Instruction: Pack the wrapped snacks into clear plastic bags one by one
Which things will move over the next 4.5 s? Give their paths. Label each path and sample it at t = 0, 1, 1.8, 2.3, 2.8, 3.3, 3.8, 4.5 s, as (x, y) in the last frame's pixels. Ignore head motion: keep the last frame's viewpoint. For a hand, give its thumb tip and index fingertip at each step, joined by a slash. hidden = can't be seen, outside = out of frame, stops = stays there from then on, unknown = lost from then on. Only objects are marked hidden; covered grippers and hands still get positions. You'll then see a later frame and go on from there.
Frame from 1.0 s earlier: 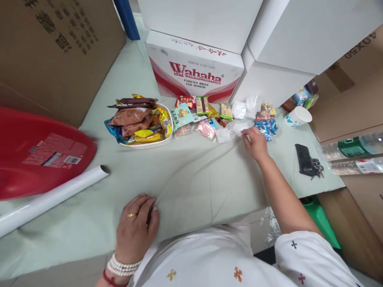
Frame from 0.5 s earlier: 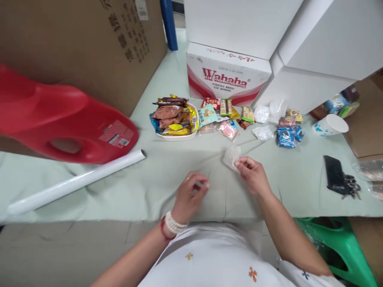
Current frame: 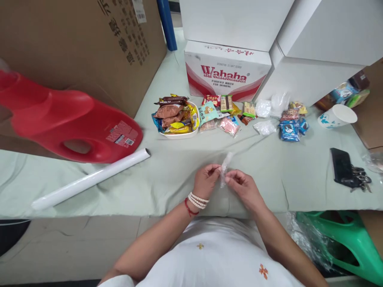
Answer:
clear plastic bag: (225, 169) (220, 161) (225, 173) (215, 172) (216, 172) (217, 160) (213, 170) (220, 177)
left hand: (223, 168)/(223, 170) (219, 180)/(216, 178) (190, 185)/(188, 188) (187, 186)/(183, 189) (198, 169)/(196, 165) (205, 163)/(204, 170) (203, 164)/(202, 168) (215, 177)/(213, 177)
right hand: (225, 177)/(226, 179) (220, 177)/(220, 178) (266, 170)/(265, 171) (241, 175)/(242, 162) (230, 174)/(219, 174) (253, 170)/(249, 173) (225, 173)/(228, 176) (209, 165)/(211, 170)

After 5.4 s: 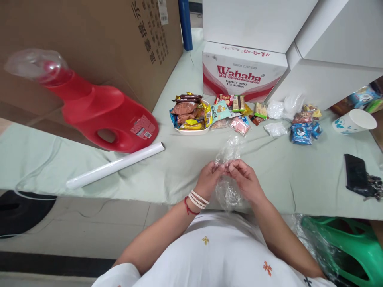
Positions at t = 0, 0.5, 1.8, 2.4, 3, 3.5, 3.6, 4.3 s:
clear plastic bag: (228, 174) (234, 165) (233, 159) (240, 169) (232, 169) (236, 174) (234, 171) (234, 179)
left hand: (220, 160)/(220, 168) (213, 152)/(211, 159) (219, 173)/(219, 151) (211, 157)/(215, 149) (216, 170)/(218, 153) (218, 171)/(219, 154) (220, 181)/(221, 156) (211, 193)/(218, 160)
right hand: (232, 165)/(232, 170) (262, 157)/(258, 159) (268, 166)/(265, 163) (258, 196)/(247, 192) (241, 184)/(235, 177) (218, 218)/(217, 222) (228, 187)/(220, 182) (236, 131)/(242, 125)

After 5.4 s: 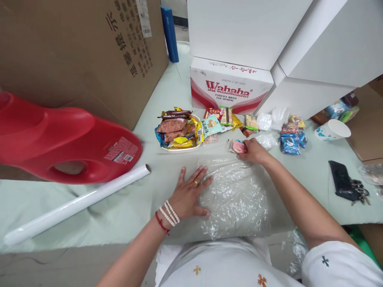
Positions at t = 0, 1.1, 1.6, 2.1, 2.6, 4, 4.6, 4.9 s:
clear plastic bag: (233, 199) (233, 199) (233, 199) (233, 199) (233, 199) (225, 191) (235, 194) (234, 193)
pink and light blue snack packet: (238, 147) (228, 193) (227, 192) (232, 193) (222, 199) (227, 196) (227, 195) (229, 193)
left hand: (209, 215)/(211, 179) (205, 219)/(208, 178) (204, 220)/(206, 179) (203, 221)/(207, 179) (197, 213)/(202, 180) (204, 187)/(195, 174) (218, 199)/(225, 195) (223, 196)/(227, 194)
right hand: (238, 156)/(242, 147) (234, 202)/(227, 184) (235, 199)/(227, 187) (244, 199)/(236, 189) (230, 207)/(220, 191) (228, 183)/(223, 186) (233, 213)/(220, 210) (249, 194)/(250, 187)

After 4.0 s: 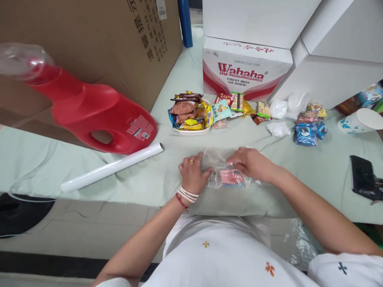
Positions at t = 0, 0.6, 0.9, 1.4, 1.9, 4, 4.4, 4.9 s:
clear plastic bag: (229, 173) (239, 176) (239, 176) (219, 168) (284, 165) (288, 154) (297, 163) (265, 168)
pink and light blue snack packet: (231, 176) (231, 175) (233, 175) (219, 168) (286, 165) (291, 153) (304, 163) (275, 165)
white square bowl: (191, 117) (191, 117) (191, 117) (191, 117) (191, 117) (280, 156) (274, 161) (286, 162)
left hand: (210, 167)/(203, 155) (222, 178)/(229, 175) (227, 177)/(232, 176) (218, 176)/(219, 166) (222, 168)/(219, 161) (253, 177)/(260, 178) (263, 192)/(272, 193) (229, 171)/(236, 170)
right hand: (233, 165)/(227, 168) (235, 192)/(223, 188) (253, 178)/(255, 172) (221, 179)/(220, 171) (298, 159)/(290, 153) (289, 153)/(290, 150) (298, 163)/(294, 154) (320, 135)/(319, 140)

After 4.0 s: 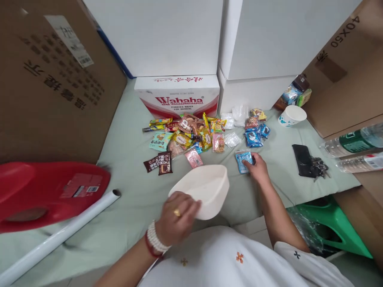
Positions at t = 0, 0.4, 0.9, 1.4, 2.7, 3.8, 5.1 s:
clear plastic bag: (244, 161) (241, 174) (222, 184) (222, 184) hidden hidden hidden
pink and light blue snack packet: (244, 161) (242, 176) (223, 184) (223, 184) (223, 184) hidden hidden
white square bowl: (200, 191) (219, 182) (223, 184) stops
dark blue snack packet: (253, 139) (253, 139) (253, 139) (253, 150) (213, 191) stops
dark blue snack packet: (263, 132) (263, 132) (263, 132) (263, 132) (268, 135) (220, 173) (220, 173)
brown patterned snack packet: (251, 123) (251, 123) (251, 123) (251, 123) (251, 123) (251, 126) (234, 172)
left hand: (196, 208)/(203, 207) (222, 209)/(228, 209) (187, 200)/(192, 197) (201, 183)/(195, 173) (214, 191)/(220, 182) (215, 188)/(221, 175) (229, 189)/(237, 180)
right hand: (243, 161)/(246, 156) (241, 175)/(240, 166) (261, 139)/(265, 141) (254, 148)/(253, 152) (267, 130)/(270, 128) (249, 122)/(251, 125) (254, 109)/(255, 114)

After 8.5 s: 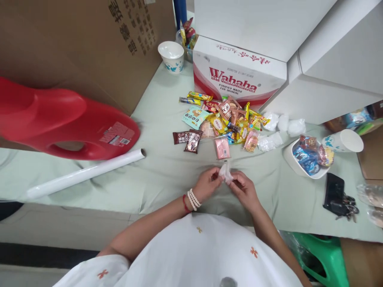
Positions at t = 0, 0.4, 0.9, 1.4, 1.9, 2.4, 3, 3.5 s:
clear plastic bag: (227, 174) (260, 171) (242, 173) (230, 172) (229, 171) (219, 178) (218, 192) (215, 195)
folded clear plastic bag: (224, 170) (238, 155) stops
left hand: (228, 176)/(223, 177) (241, 165)/(236, 159) (237, 179)/(231, 180) (221, 176)/(222, 178) (212, 179)/(209, 181) (198, 188)/(202, 190) (199, 196)/(201, 197) (199, 194)/(193, 182)
right hand: (228, 182)/(227, 182) (262, 182)/(260, 182) (250, 177)/(248, 179) (235, 184)/(239, 169) (272, 176)/(265, 178) (240, 177)/(238, 182) (229, 178)/(225, 186) (224, 183)/(228, 189)

